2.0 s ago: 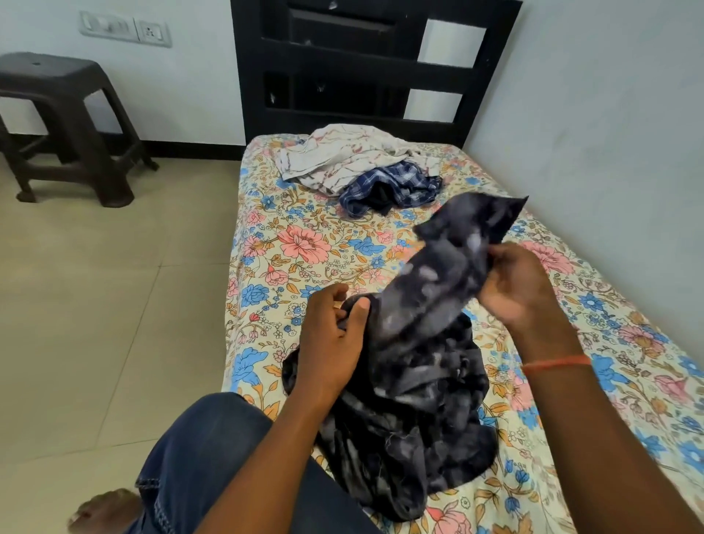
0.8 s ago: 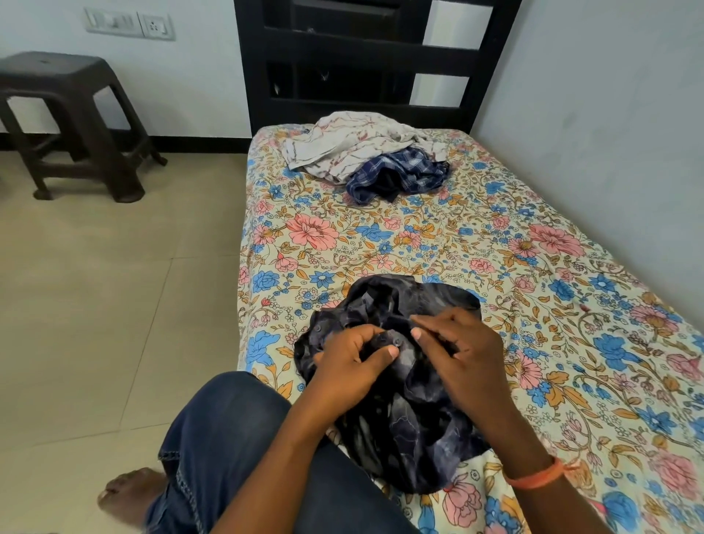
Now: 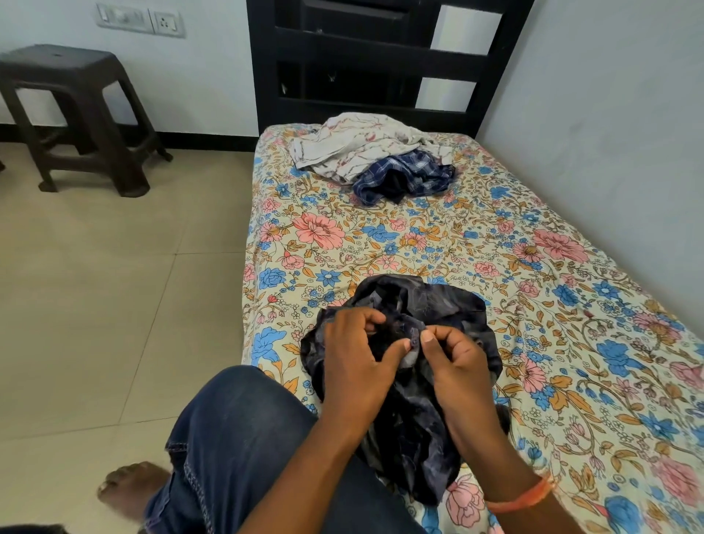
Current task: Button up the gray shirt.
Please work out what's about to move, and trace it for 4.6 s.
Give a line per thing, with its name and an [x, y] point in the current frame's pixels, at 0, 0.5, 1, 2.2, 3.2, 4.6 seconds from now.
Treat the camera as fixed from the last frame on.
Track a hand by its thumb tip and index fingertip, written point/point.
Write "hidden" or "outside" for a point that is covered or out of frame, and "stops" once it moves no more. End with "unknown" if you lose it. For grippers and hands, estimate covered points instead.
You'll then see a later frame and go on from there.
left hand: [406, 337]/[388, 322] [405, 338]/[409, 341] [409, 339]/[416, 349] [402, 337]/[410, 342] [401, 329]/[405, 331] [389, 331]/[400, 336]
right hand: [426, 330]/[417, 337] [423, 330]/[418, 333] [422, 338]/[418, 337] [408, 350]/[413, 346] [436, 336]/[437, 334] [403, 350]/[395, 337]

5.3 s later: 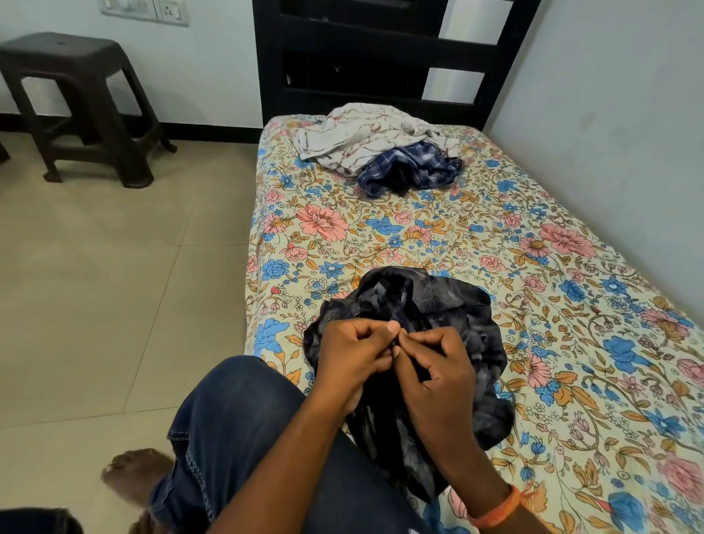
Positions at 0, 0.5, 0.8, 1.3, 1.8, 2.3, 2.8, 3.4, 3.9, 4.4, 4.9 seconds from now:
left hand: [397, 324]/[403, 333] [396, 320]/[400, 332] [392, 329]/[397, 338] [395, 331]/[395, 345] [397, 333]/[397, 347] [395, 334]/[400, 343] [403, 337]/[387, 356] [401, 337]/[379, 358] [407, 338]/[383, 363] [412, 334]/[406, 350] [400, 327]/[401, 355]
right hand: [402, 346]/[403, 332] [402, 343]/[403, 329] [398, 349]/[397, 337] [399, 346]/[402, 338] [401, 347]/[404, 339] [408, 345]/[410, 344] [412, 346]/[412, 342] [410, 349]/[412, 346] [414, 350]/[418, 352] [419, 345]/[421, 348] [413, 340]/[416, 344]

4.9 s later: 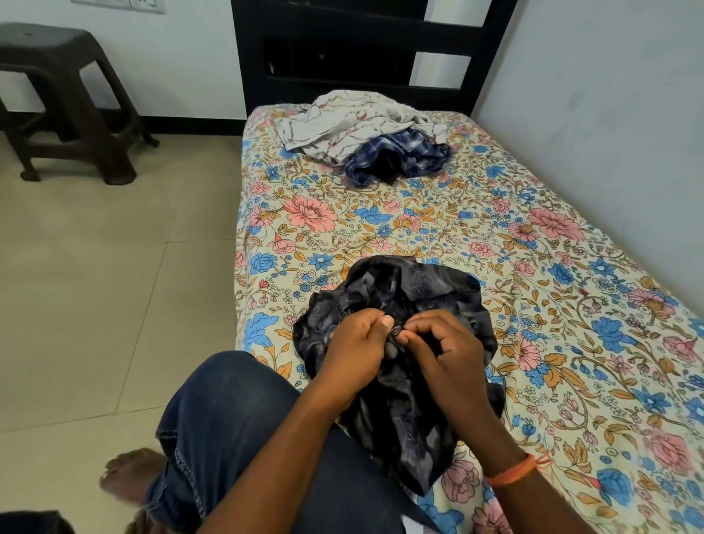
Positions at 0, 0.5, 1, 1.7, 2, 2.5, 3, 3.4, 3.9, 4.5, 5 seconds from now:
gray patterned shirt: [398, 372] [401, 371] [427, 369] [407, 361] [423, 340] [451, 339] [474, 285] [499, 275] [370, 302] [359, 83] [359, 83]
left hand: [388, 316]/[390, 344] [392, 317]/[397, 342] [377, 325]/[370, 303] [345, 322]/[337, 330] [363, 250]/[351, 262] [457, 222]/[418, 196] [341, 67]/[333, 57] [383, 62]/[371, 37] [288, 202]/[283, 201] outside unknown
right hand: [402, 329]/[405, 332] [410, 332]/[420, 330] [542, 333]/[542, 320] [404, 279]/[418, 269] [491, 216]/[498, 213] [493, 188]/[476, 187] [617, 48]/[598, 57] [599, 20]/[572, 45] [415, 212]/[414, 213] outside unknown

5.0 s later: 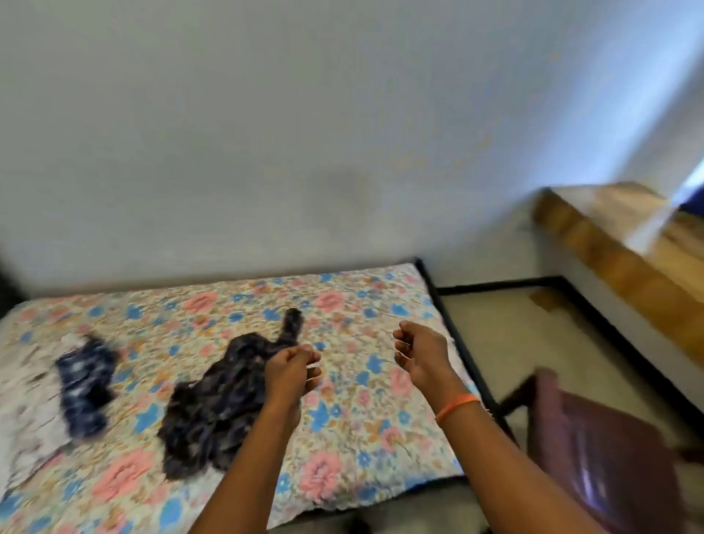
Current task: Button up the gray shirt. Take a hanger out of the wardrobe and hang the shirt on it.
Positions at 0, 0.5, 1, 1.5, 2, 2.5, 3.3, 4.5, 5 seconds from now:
left hand: [308, 350]/[313, 353] outside outside unknown
right hand: [400, 327]/[397, 329] outside unknown

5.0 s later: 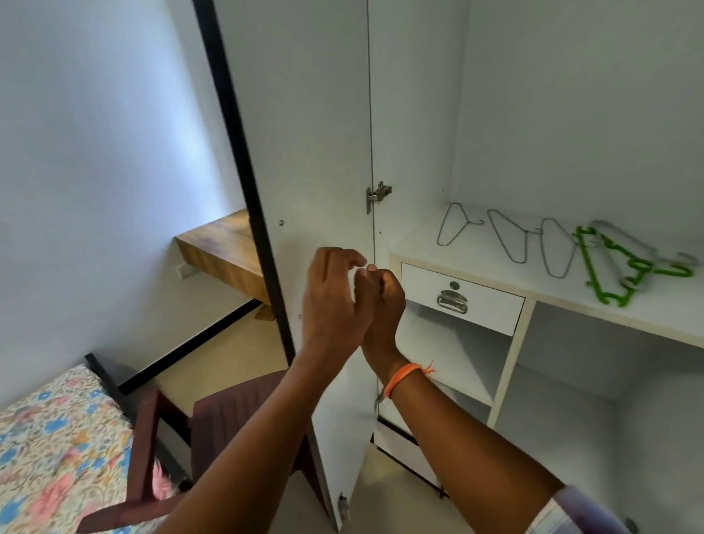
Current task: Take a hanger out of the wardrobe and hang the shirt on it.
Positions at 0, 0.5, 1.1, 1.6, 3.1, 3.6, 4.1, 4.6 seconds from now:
pale gray plastic hanger: [629, 253] [629, 253] [631, 251] [633, 245] outside outside outside outside
left hand: [362, 268]/[358, 261] [440, 271]/[439, 262] [603, 269]/[601, 254] [610, 263]/[595, 256] outside outside outside outside
right hand: [369, 274]/[360, 291] [468, 248]/[460, 264] [634, 246]/[650, 245] [659, 239]/[663, 241] outside outside outside outside

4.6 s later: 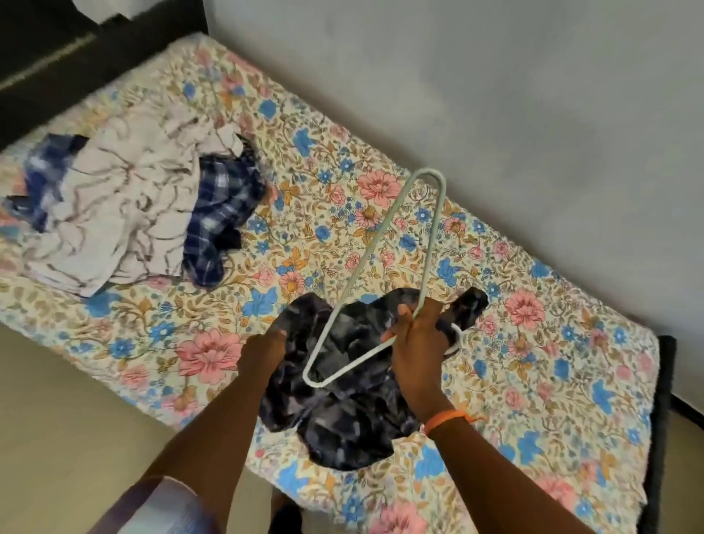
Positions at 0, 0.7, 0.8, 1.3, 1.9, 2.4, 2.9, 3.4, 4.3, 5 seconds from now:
gray patterned shirt: [347, 380] [453, 402] [529, 442] outside hidden outside outside outside outside outside
pale gray plastic hanger: [387, 286] outside outside hidden hidden outside outside outside hidden hidden
left hand: [279, 331]/[266, 347] [430, 234]/[463, 247] [550, 218]/[611, 249] unknown
right hand: [401, 307]/[408, 308] outside outside unknown

